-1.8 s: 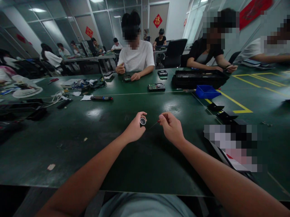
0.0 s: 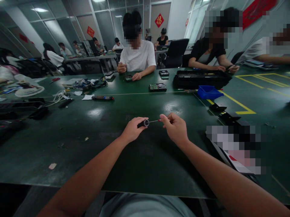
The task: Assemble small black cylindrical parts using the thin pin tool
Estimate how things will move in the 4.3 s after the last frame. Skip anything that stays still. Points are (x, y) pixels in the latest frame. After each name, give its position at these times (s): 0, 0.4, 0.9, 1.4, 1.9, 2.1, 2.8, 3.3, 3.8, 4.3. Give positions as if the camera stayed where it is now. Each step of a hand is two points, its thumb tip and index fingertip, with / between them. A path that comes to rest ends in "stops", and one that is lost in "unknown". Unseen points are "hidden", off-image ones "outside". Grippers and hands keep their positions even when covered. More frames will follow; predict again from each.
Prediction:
black cylindrical part: (144, 124) (143, 123) (142, 122) (142, 121) (143, 123) (143, 123) (143, 124) (142, 122) (142, 124) (137, 115)
left hand: (146, 127)/(148, 119) (146, 126)/(148, 118) (145, 125)/(147, 117) (145, 124)/(147, 116) (145, 126)/(148, 117) (145, 126)/(149, 118) (145, 126)/(149, 119) (144, 125)/(146, 118) (144, 126)/(146, 120) (140, 117)/(140, 110)
right hand: (160, 115)/(165, 124) (159, 119)/(158, 119) (160, 119)/(156, 121) (166, 112)/(162, 116) (165, 113)/(163, 116) (164, 114)/(161, 117) (160, 117)/(159, 120) stops

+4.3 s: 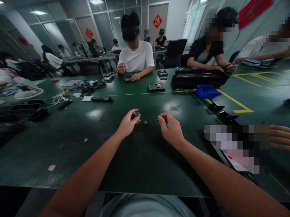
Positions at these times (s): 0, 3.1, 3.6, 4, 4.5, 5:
thin red-handled pin tool: (155, 121) (152, 125) stops
black cylindrical part: hidden hidden hidden hidden (92, 113) (135, 116)
right hand: (159, 117)/(158, 119) (155, 120)/(154, 124) stops

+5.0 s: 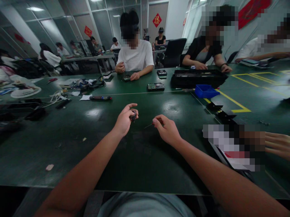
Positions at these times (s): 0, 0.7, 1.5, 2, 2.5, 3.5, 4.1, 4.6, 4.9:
thin red-handled pin tool: (151, 125) (153, 123) (153, 121) (152, 120) (153, 121) (156, 120) (154, 119) (153, 120) (153, 121)
black cylindrical part: (134, 115) (141, 124) (141, 121) (140, 122) (140, 122) (143, 122) (141, 122) stops
left hand: (134, 114)/(136, 106) (142, 126)/(146, 121) (143, 124)/(145, 117) stops
right hand: (154, 119)/(153, 122) (157, 117)/(156, 120) (157, 115)/(163, 126) (155, 120)/(155, 120) (156, 118)/(153, 119) (163, 111)/(162, 116) (160, 113)/(159, 118) (157, 118)/(156, 118) (157, 116)/(154, 120)

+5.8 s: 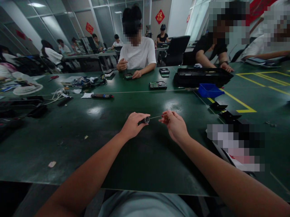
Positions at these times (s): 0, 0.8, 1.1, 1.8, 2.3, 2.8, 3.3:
black cylindrical part: (145, 121) (144, 121) (144, 121) (144, 122) (137, 114) (147, 127) (146, 125)
small round metal insert: (147, 120) (147, 120) (147, 121) (147, 122) (151, 128) (151, 128) hidden
left hand: (147, 123)/(150, 116) (146, 124)/(149, 116) (146, 124)/(149, 117) (146, 124)/(149, 117) (141, 115)/(140, 110) (151, 128)/(152, 123) (150, 128)/(147, 126)

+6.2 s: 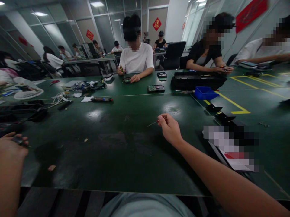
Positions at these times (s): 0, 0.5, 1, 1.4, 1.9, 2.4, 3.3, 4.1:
black cylindrical part: hidden (63, 120) (116, 114) (142, 122) (143, 124) (142, 123) (140, 122) (142, 124)

